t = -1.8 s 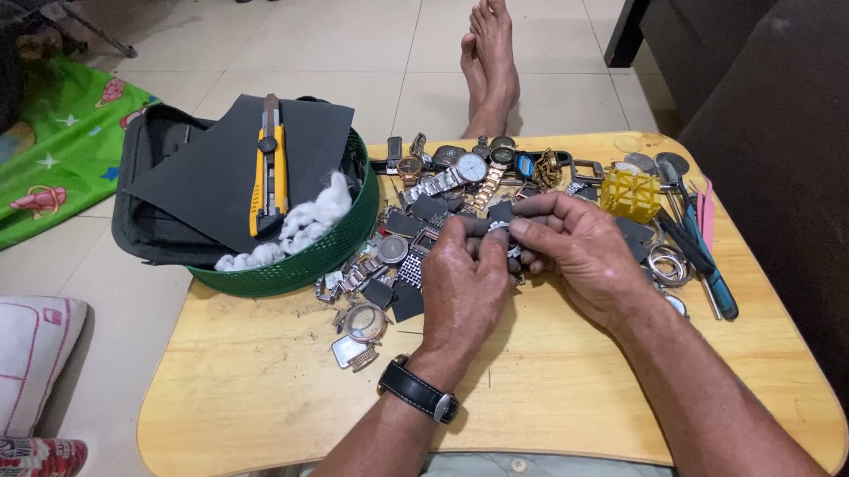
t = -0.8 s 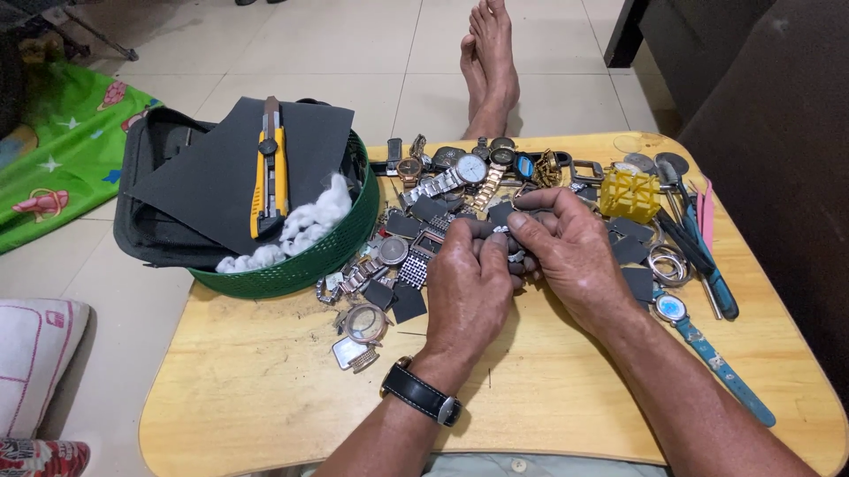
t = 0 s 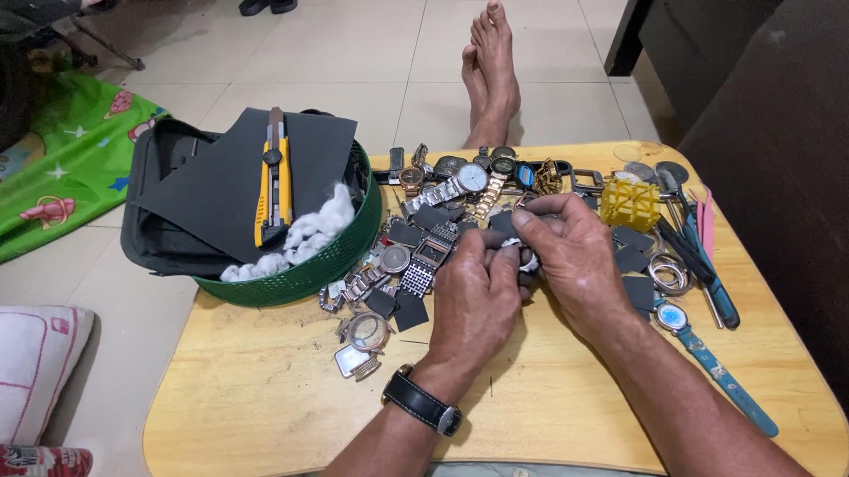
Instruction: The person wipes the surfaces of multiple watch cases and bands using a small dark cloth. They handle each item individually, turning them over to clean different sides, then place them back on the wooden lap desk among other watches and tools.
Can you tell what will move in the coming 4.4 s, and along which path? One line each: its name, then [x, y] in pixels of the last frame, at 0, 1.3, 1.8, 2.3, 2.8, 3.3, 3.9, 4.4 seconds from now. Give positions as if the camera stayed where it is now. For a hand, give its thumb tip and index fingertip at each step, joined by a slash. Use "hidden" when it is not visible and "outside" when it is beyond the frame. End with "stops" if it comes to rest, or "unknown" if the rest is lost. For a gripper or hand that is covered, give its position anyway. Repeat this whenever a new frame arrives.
round silver watch case: [520, 256] [511, 253] [507, 252] [513, 254] [510, 254] [508, 254] [509, 253] [500, 249]
small dark sandpaper-like cloth: [523, 228] [516, 234] [513, 236] [516, 235] [515, 242] [515, 245] [517, 240] [511, 244]
left hand: [504, 251]/[510, 244] [494, 251]/[503, 239] [492, 250]/[498, 240] [498, 251]/[508, 245] [495, 251]/[502, 243] [494, 251]/[499, 245] [496, 253]/[502, 247] [487, 245]/[491, 238]
right hand: [518, 215]/[529, 207] [511, 221]/[520, 213] [511, 222]/[516, 206] [512, 220]/[525, 223] [506, 221]/[515, 217] [510, 227]/[515, 226] [515, 224]/[524, 219] [509, 226]/[515, 226]

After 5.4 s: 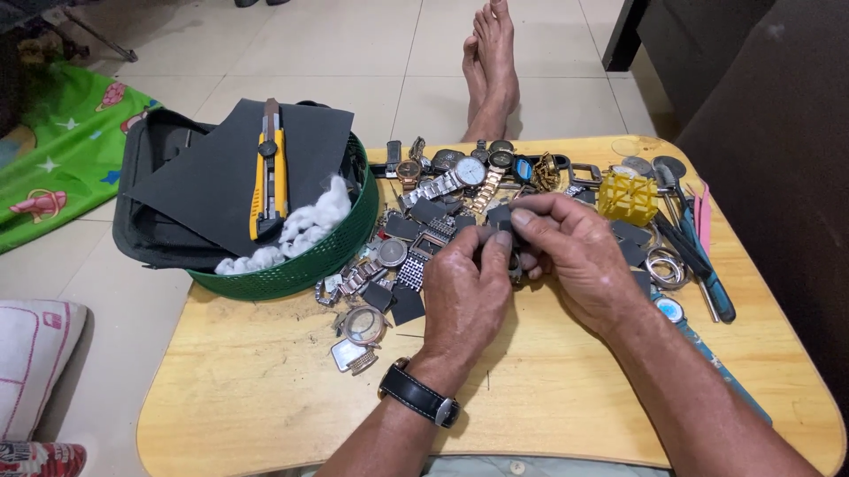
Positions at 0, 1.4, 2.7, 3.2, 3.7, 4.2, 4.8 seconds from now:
left hand: [500, 241]/[510, 248] [487, 238]/[487, 215] [501, 249]/[510, 236] [500, 253]/[508, 239] [488, 247]/[493, 231] [499, 251]/[504, 228] [484, 243]/[491, 230]
right hand: [514, 215]/[512, 207] [516, 220]/[526, 217] [515, 216]/[528, 205] [515, 214]/[527, 205] [513, 223]/[526, 208] [520, 210]/[533, 204] [513, 215]/[518, 208]

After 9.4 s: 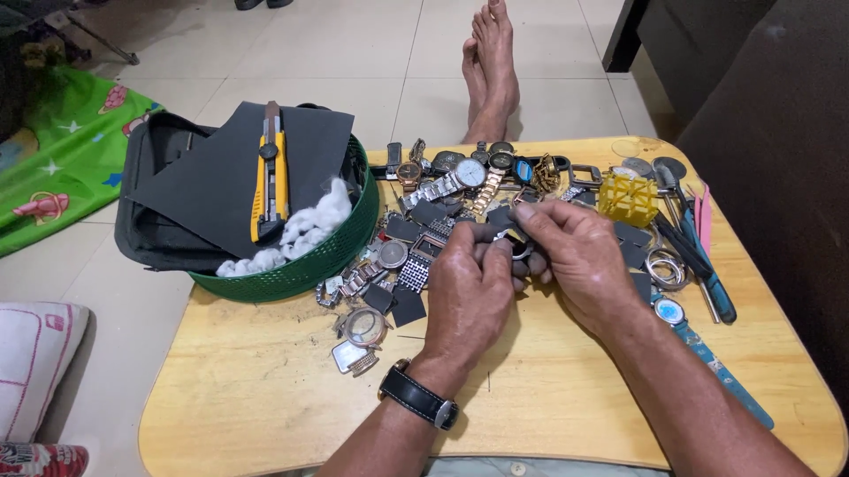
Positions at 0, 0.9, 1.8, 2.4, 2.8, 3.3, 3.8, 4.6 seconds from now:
small dark sandpaper-like cloth: [520, 227] [512, 232] [516, 232] [518, 236] [522, 236] [523, 242] [518, 244] [510, 239]
right hand: [524, 212]/[520, 221] [512, 219]/[522, 208] [510, 215]/[519, 209] [515, 216]/[519, 206] [523, 220]/[520, 218] [523, 229]/[518, 215] [517, 231]/[515, 215] [511, 225]/[520, 218]

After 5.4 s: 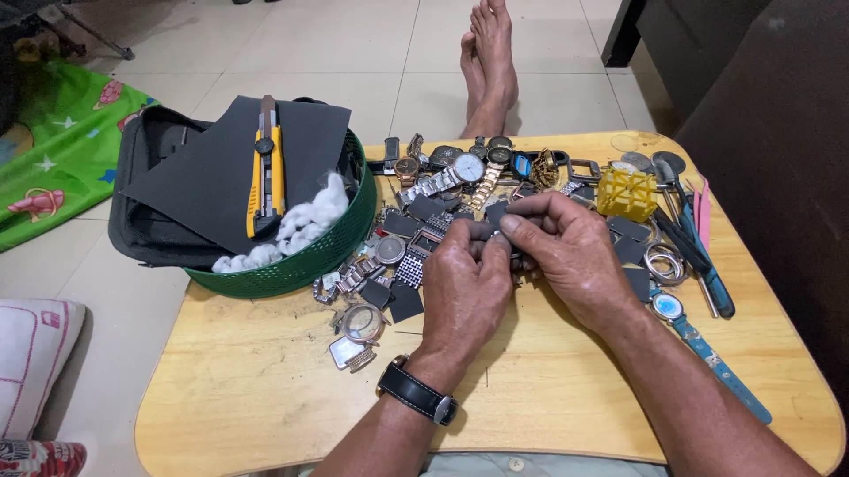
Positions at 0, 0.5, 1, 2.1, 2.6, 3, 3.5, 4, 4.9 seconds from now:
right hand: [501, 220]/[507, 210] [511, 214]/[514, 205] [515, 219]/[519, 199] [515, 218]/[521, 203] [525, 208]/[530, 199] [519, 212]/[526, 200] [522, 207]/[530, 197] [512, 219]/[521, 203] [519, 215]/[523, 205]

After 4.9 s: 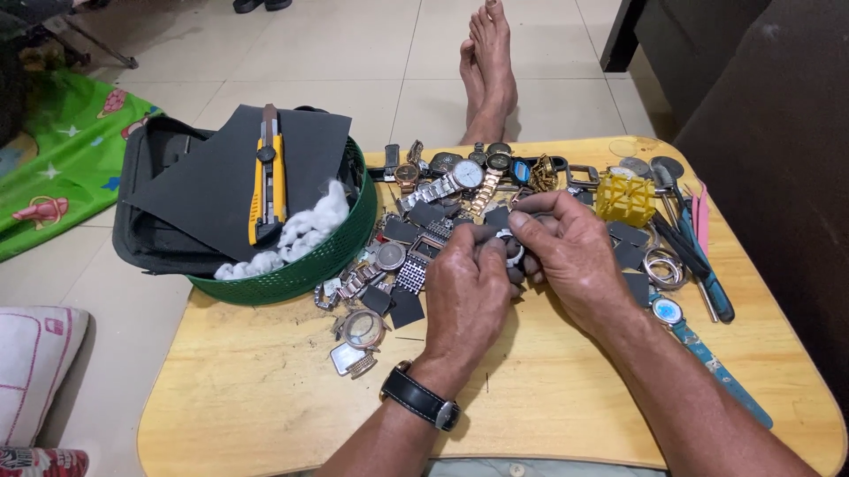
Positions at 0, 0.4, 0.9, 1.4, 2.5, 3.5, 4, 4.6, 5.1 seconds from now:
left hand: [484, 244]/[497, 236] [485, 245]/[491, 238] [488, 243]/[495, 240] [479, 240]/[490, 233] [495, 248]/[505, 247] [489, 250]/[499, 243] [491, 249]/[499, 243] [507, 250]/[514, 248] [498, 251]/[506, 248]

